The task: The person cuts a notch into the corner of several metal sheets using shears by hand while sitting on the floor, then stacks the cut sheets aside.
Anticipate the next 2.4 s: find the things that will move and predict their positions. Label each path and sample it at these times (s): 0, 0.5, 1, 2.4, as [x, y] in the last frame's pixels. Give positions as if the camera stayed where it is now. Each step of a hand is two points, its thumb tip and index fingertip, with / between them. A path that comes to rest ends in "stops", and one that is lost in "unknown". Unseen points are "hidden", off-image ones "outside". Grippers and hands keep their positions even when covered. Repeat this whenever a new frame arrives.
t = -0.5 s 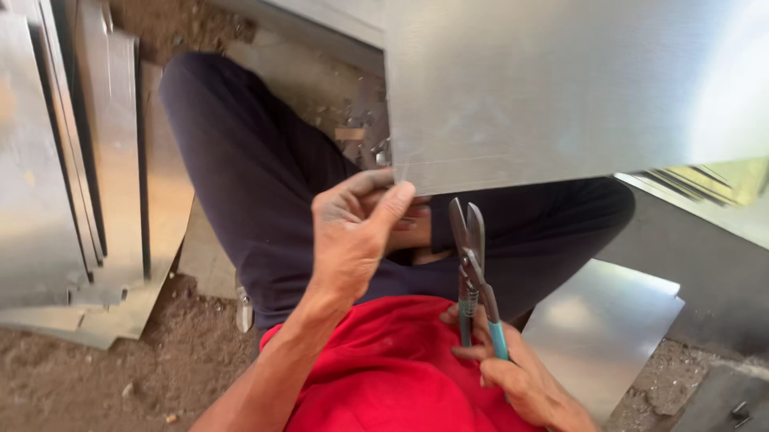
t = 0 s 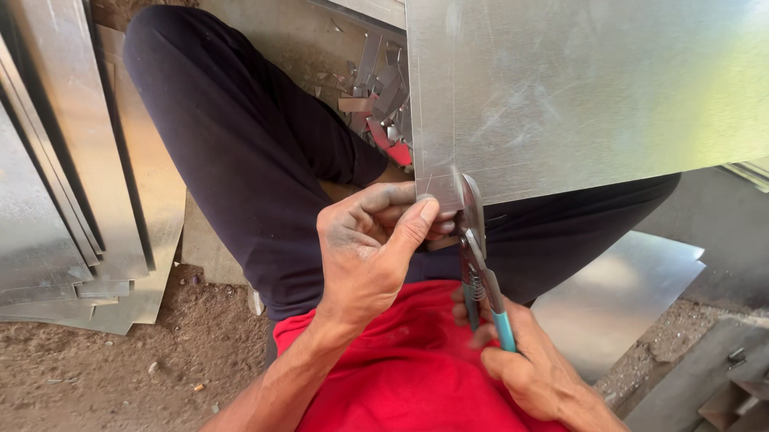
large silver metal sheet: [583, 90] [591, 106] [470, 87] [385, 64]
tin snips with teal handles: [476, 258] [478, 254] [551, 301] [536, 275]
left hand: [428, 205]/[436, 192] [452, 94]/[427, 146] [575, 207]/[572, 200] [208, 122]/[229, 85]
right hand: [489, 358]/[460, 302] [493, 334]/[485, 327] [524, 363]/[508, 305] [520, 328]/[513, 322]

